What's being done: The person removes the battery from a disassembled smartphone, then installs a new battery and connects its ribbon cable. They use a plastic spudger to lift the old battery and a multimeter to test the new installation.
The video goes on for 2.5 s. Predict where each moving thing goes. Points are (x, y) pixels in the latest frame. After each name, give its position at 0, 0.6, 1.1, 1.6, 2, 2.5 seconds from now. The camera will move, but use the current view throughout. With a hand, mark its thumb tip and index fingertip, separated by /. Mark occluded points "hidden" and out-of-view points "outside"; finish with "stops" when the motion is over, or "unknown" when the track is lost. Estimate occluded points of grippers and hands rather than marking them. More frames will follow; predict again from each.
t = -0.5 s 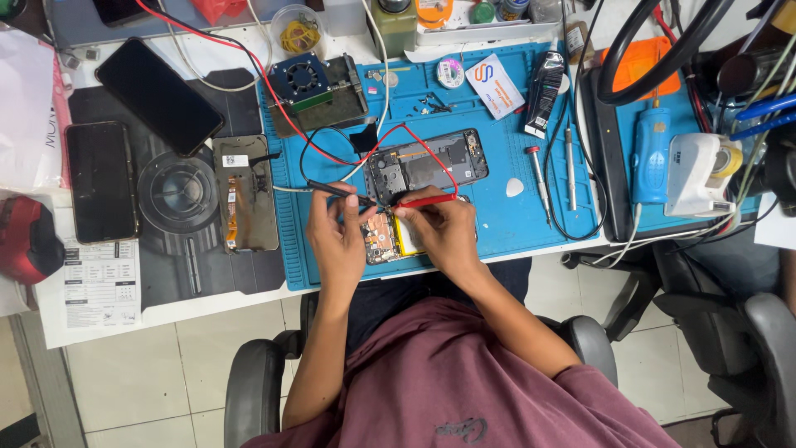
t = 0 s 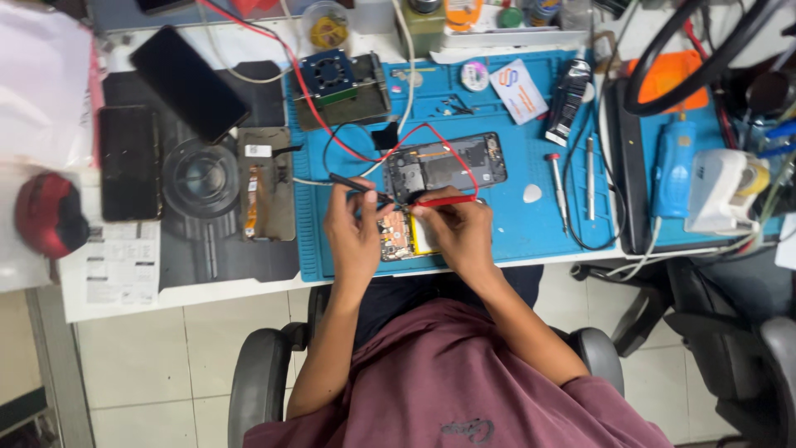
black multimeter probe: (358, 188) (361, 186) (361, 186) (379, 248) (234, 249) (34, 255)
red multimeter probe: (445, 200) (447, 199) (447, 199) (398, 236) (251, 241) (1, 281)
left hand: (374, 190)/(373, 185) (375, 189)/(373, 183) (375, 189)/(373, 184) (385, 264)/(386, 251) (253, 257)/(257, 247) (20, 274)/outside
right hand: (418, 207)/(422, 201) (418, 205)/(424, 197) (419, 206)/(425, 198) (397, 275)/(397, 250) (446, 223)/(447, 194) (450, 212)/(448, 205)

